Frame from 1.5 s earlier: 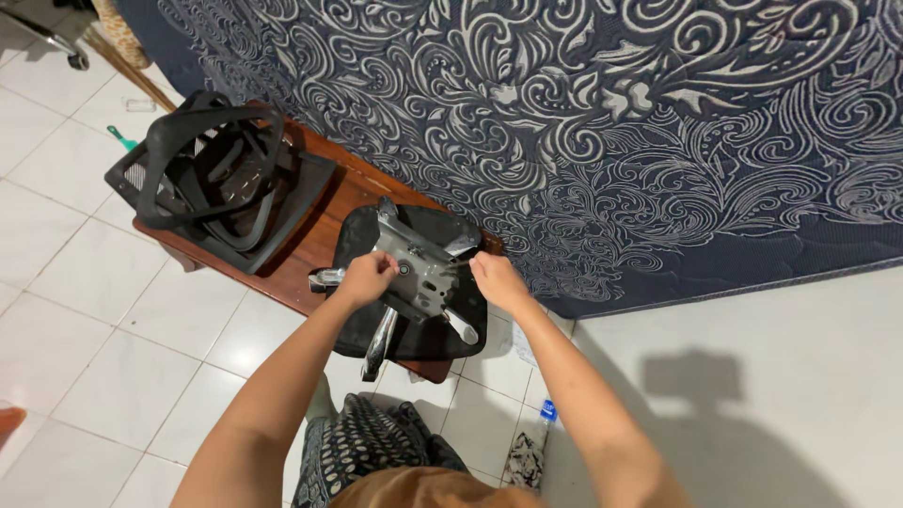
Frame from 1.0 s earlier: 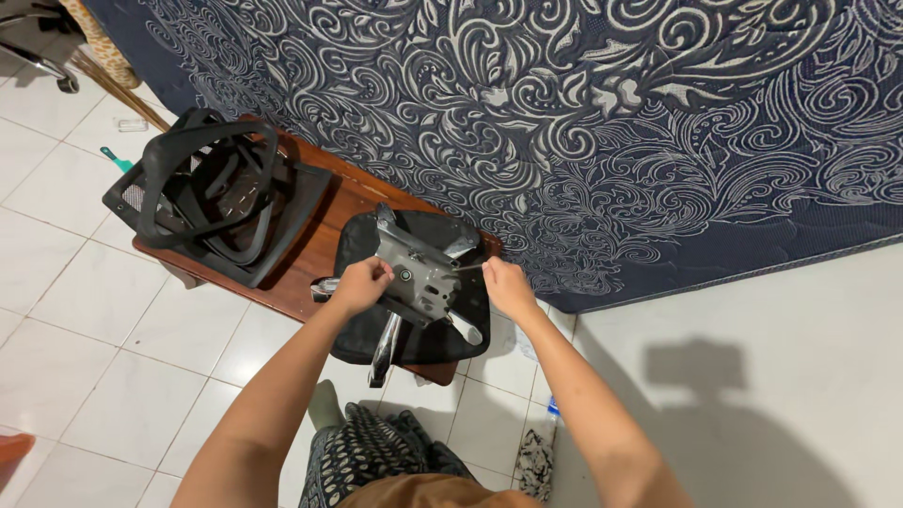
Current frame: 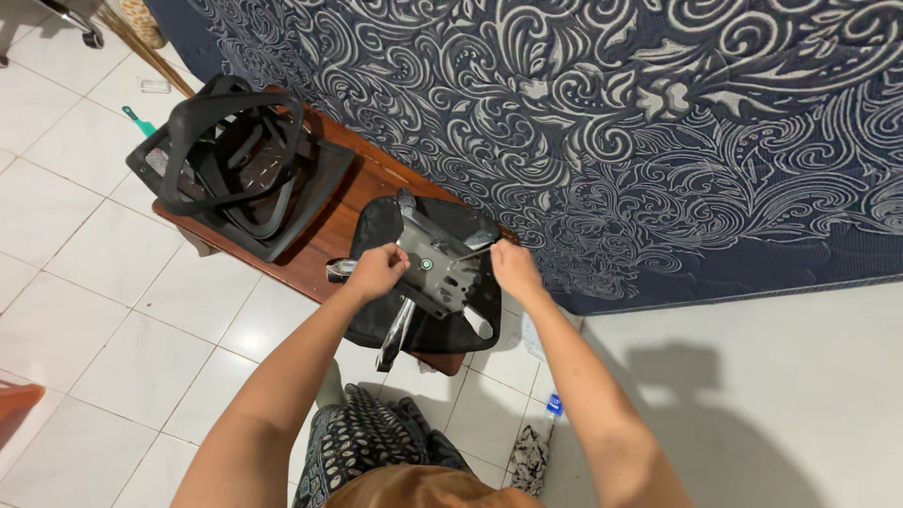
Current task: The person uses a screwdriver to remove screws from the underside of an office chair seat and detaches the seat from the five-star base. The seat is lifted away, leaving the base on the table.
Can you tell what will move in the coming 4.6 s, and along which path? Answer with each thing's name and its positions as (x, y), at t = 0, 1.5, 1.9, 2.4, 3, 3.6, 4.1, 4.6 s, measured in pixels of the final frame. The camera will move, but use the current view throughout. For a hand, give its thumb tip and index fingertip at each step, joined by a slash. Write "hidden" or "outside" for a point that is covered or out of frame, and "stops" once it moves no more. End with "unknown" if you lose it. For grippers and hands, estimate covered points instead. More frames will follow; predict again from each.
thin metal screwdriver tool: (477, 253) (477, 259) (490, 274) (474, 287) (470, 287) (466, 287) (501, 276) (534, 265)
left hand: (406, 263)/(401, 261) (398, 265)/(393, 263) (405, 270)/(400, 268) (406, 276)/(403, 273) (424, 283)/(420, 279) (413, 276)/(410, 273) (391, 273)/(388, 272) (334, 253)/(330, 251)
right hand: (493, 244)/(499, 251) (486, 255)/(493, 260) (506, 273)/(509, 278) (483, 289)/(492, 295) (457, 290)/(463, 296) (476, 279)/(477, 284) (462, 278)/(468, 285) (551, 280)/(549, 288)

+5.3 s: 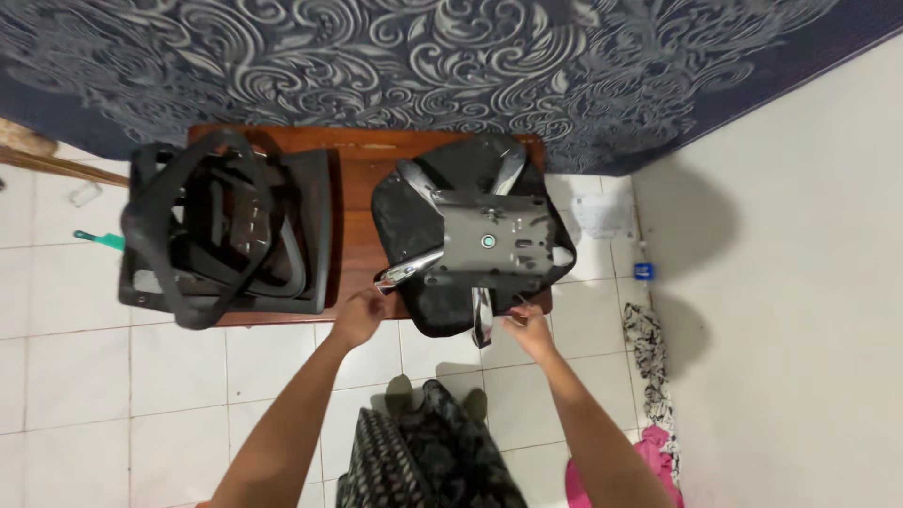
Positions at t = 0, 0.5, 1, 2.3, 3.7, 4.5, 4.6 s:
thin metal screwdriver tool: (523, 301) hidden hidden (541, 285) (703, 255) (772, 210) (818, 199)
black chair seat cushion: (470, 236) (470, 236) (470, 236) (479, 227) (602, 275) (686, 252) (711, 246)
chrome five-star chair base with mounting plate: (484, 241) (487, 250) (451, 218) (381, 210) (379, 186) (395, 197) (403, 187)
left hand: (384, 309)/(379, 304) (413, 281)/(405, 259) (389, 279)/(379, 265) (443, 287)/(433, 288) (440, 277)/(433, 277) (466, 302)/(437, 269) (488, 283)/(460, 252)
right hand: (498, 315)/(514, 302) (466, 298)/(473, 290) (445, 287)/(463, 281) (514, 295)/(541, 284) (672, 271)/(692, 261) (761, 233)/(816, 223) (804, 232)/(874, 220)

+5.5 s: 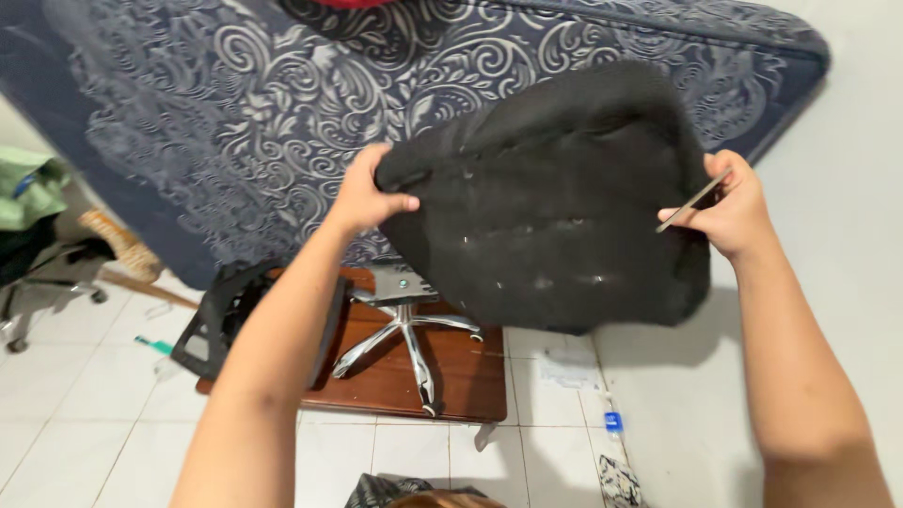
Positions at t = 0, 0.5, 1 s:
thin metal screwdriver tool: (693, 202) (571, 210) (542, 219)
black chair seat cushion: (543, 205) (465, 199) (446, 203)
left hand: (414, 206)/(396, 153) (377, 192)/(363, 141) (373, 199)/(360, 143)
right hand: (660, 217)/(708, 185) (555, 220)/(577, 196) (531, 226)/(547, 209)

